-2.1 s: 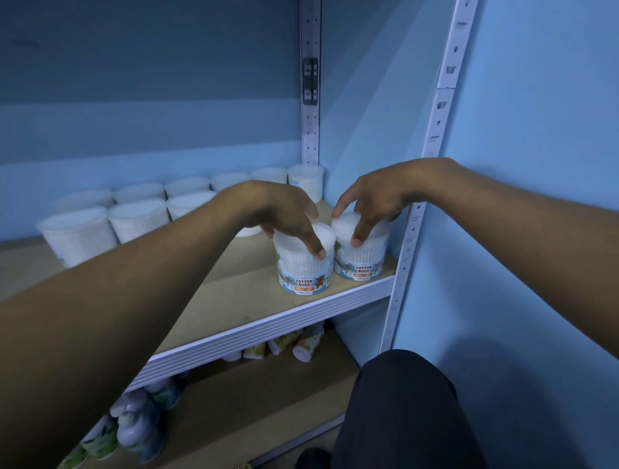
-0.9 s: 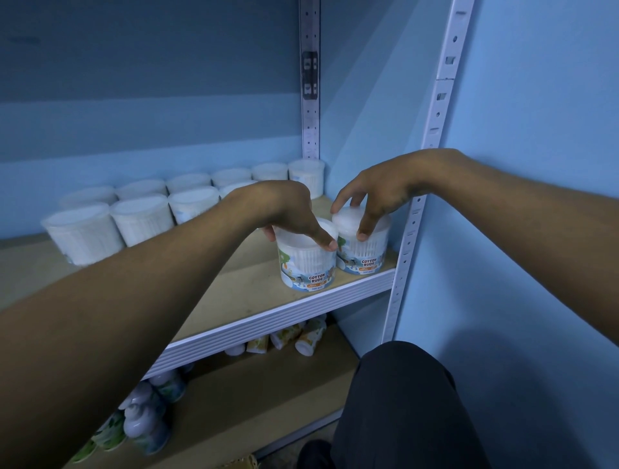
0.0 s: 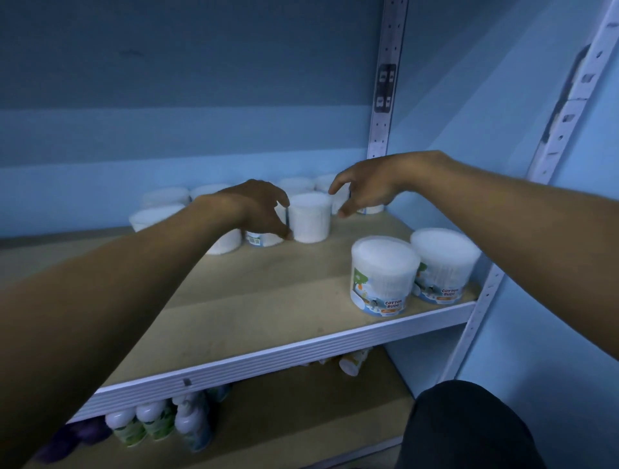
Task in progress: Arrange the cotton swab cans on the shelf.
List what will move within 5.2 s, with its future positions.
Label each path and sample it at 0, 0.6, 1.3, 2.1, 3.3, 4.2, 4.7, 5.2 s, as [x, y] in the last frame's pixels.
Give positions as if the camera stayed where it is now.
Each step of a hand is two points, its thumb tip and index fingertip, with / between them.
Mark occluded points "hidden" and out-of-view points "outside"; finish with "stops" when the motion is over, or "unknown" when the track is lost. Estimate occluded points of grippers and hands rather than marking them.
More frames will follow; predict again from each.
cotton swab can: [309, 217] [309, 218] [310, 220] [306, 244] [306, 290] [309, 284] stops
cotton swab can: [264, 228] [263, 221] [263, 223] [252, 250] [234, 304] [237, 296] stops
left hand: [294, 233]/[290, 203] [284, 221]/[278, 191] [284, 221]/[283, 193] [279, 247]/[273, 212] [261, 308]/[257, 250] [253, 301]/[249, 242] [253, 298]/[248, 231] [260, 297]/[248, 236]
right hand: [336, 215]/[328, 194] [287, 214]/[291, 186] [288, 214]/[288, 193] [283, 236]/[282, 211] [293, 297]/[271, 237] [296, 291]/[285, 245] [281, 286]/[299, 241] [318, 292]/[283, 249]

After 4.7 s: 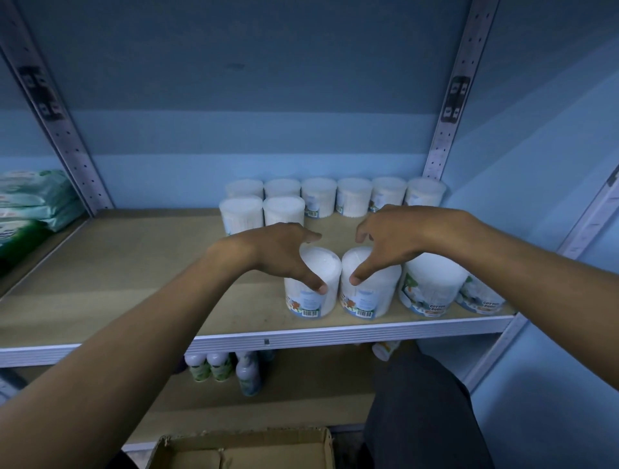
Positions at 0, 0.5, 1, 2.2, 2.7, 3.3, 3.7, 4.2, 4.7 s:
left hand: [326, 289]/[320, 231] [330, 288]/[319, 235] [330, 288]/[324, 243] [346, 291]/[330, 241] [341, 288]/[330, 248] [332, 269]/[322, 237] [262, 241]/[262, 211] [245, 229]/[234, 207] [256, 221]/[255, 191]
right hand: [349, 283]/[361, 244] [376, 290]/[347, 250] [360, 288]/[352, 248] [372, 293]/[349, 248] [373, 293]/[349, 250] [348, 260]/[338, 231] [308, 234]/[302, 209] [276, 226]/[278, 193] [267, 223]/[272, 198]

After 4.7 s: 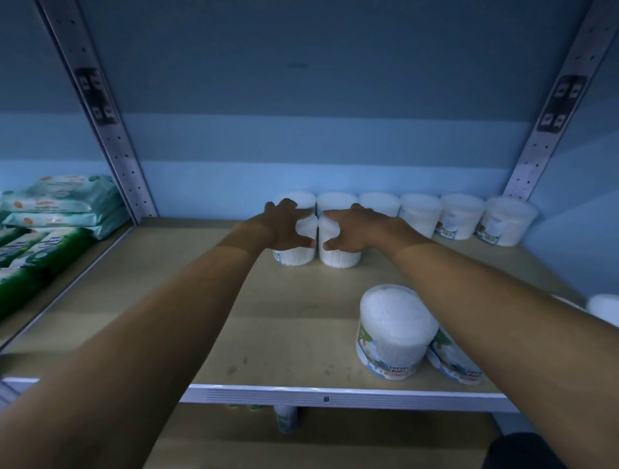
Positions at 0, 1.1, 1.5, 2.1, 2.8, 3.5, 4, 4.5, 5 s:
cotton swab can: [339, 242] [326, 279] [312, 308] [306, 340] [314, 338] [314, 335] [317, 335] stops
cotton swab can: [295, 241] [270, 283] [248, 312] [236, 334] [239, 341] [237, 343] [242, 339] [246, 335] [249, 333]
left hand: [312, 242]/[310, 207] [285, 288]/[295, 241] [269, 320]/[279, 265] [255, 341]/[255, 263] [275, 337]/[246, 276] [268, 343]/[246, 291] [254, 343]/[257, 283] [272, 343]/[265, 269] [262, 344]/[264, 282]
right hand: [323, 245]/[327, 215] [311, 284]/[301, 238] [298, 319]/[284, 260] [292, 356]/[288, 271] [324, 350]/[283, 274] [312, 352]/[283, 286] [297, 349]/[293, 284] [303, 352]/[291, 284] [307, 351]/[291, 285]

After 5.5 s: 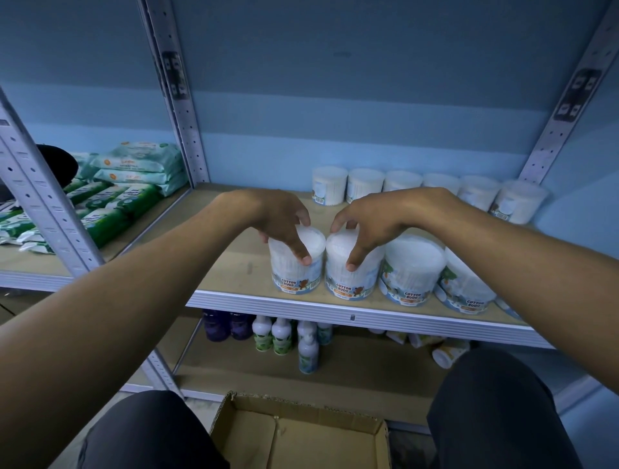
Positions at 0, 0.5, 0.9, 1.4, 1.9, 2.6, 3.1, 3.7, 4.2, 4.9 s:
cotton swab can: [329, 186] [329, 186] [329, 186] [331, 183] [331, 185] [328, 189] [319, 204] [306, 215] stops
cotton swab can: [365, 184] [365, 184] [365, 184] [364, 181] [364, 183] [363, 187] [358, 202] [349, 209] stops
left hand: [313, 262]/[309, 225] [317, 227]/[309, 212] [320, 205]/[318, 184] [336, 182]/[333, 157] [342, 184]/[334, 176] [337, 185]/[337, 168] [333, 196]/[327, 183] [324, 210]/[314, 195] [317, 212]/[311, 189] [320, 208]/[308, 176]
right hand: [345, 269]/[331, 228] [341, 225]/[344, 207] [353, 202]/[353, 180] [351, 187]/[356, 160] [351, 187]/[355, 166] [352, 189]/[349, 168] [343, 196]/[341, 180] [345, 216]/[329, 198] [333, 211]/[350, 197] [341, 204]/[340, 181]

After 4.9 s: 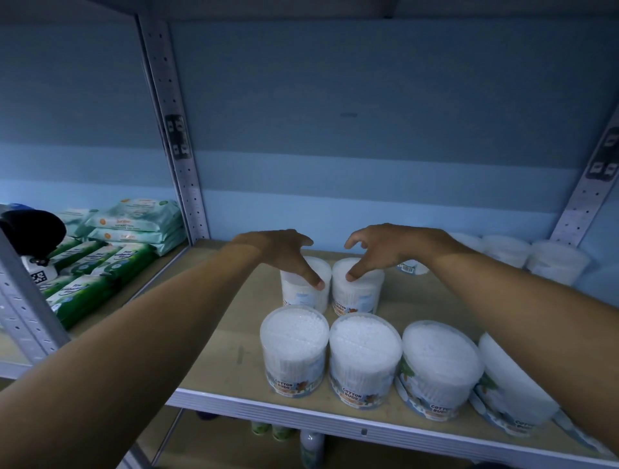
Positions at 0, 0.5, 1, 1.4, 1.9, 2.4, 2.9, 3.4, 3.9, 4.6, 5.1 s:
cotton swab can: [357, 287] [357, 287] [355, 286] [357, 287] [356, 288] [358, 294] [359, 298] [359, 298] [358, 298] [367, 302] [367, 302]
left hand: [323, 283]/[311, 241] [325, 282]/[308, 261] [317, 287]/[311, 252] [322, 285]/[303, 257] [323, 289]/[302, 260] [326, 288]/[305, 266] [321, 294]/[302, 272] [320, 296]/[302, 272] [320, 296]/[301, 270] [330, 276]/[314, 255] [389, 266]/[383, 238]
right hand: [347, 279]/[346, 248] [351, 290]/[349, 259] [343, 285]/[345, 254] [347, 285]/[344, 256] [348, 289]/[342, 257] [349, 298]/[342, 268] [346, 304]/[341, 276] [342, 316]/[346, 278] [342, 319]/[353, 285] [362, 294]/[358, 257] [425, 285]/[417, 256]

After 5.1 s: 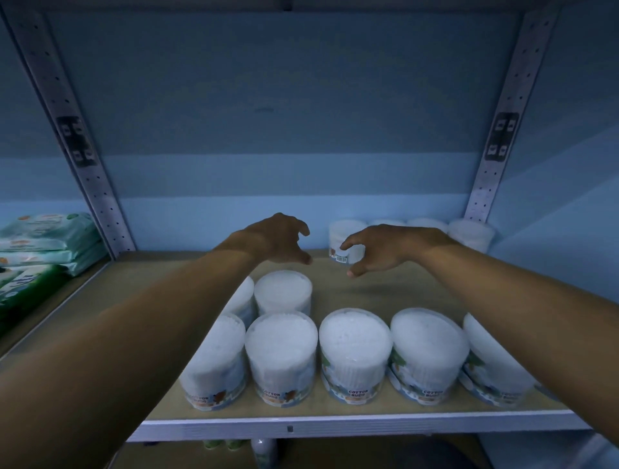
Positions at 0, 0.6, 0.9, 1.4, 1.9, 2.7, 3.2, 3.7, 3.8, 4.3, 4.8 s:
cotton swab can: [346, 241] [352, 240] [350, 241] [350, 246] [350, 267] [350, 288] [350, 288] [344, 287] stops
cotton swab can: [388, 223] [387, 241] [386, 242] [388, 246] [393, 266] [402, 288] [402, 288] [397, 287] stops
left hand: [312, 259]/[308, 231] [361, 242]/[356, 216] [366, 240]/[357, 224] [366, 243]/[358, 223] [372, 250]/[359, 243] [367, 288]/[362, 262] [361, 296]/[361, 260] [368, 292]/[352, 250] [357, 295]/[353, 252] [363, 291]/[343, 260] [358, 289]/[352, 252]
right hand: [346, 273]/[341, 246] [374, 251]/[375, 215] [372, 246]/[377, 219] [377, 246]/[378, 220] [375, 260]/[377, 238] [396, 290]/[377, 262] [387, 285]/[385, 258] [387, 285]/[377, 254] [384, 283]/[379, 252] [391, 287]/[375, 258] [382, 281]/[372, 255]

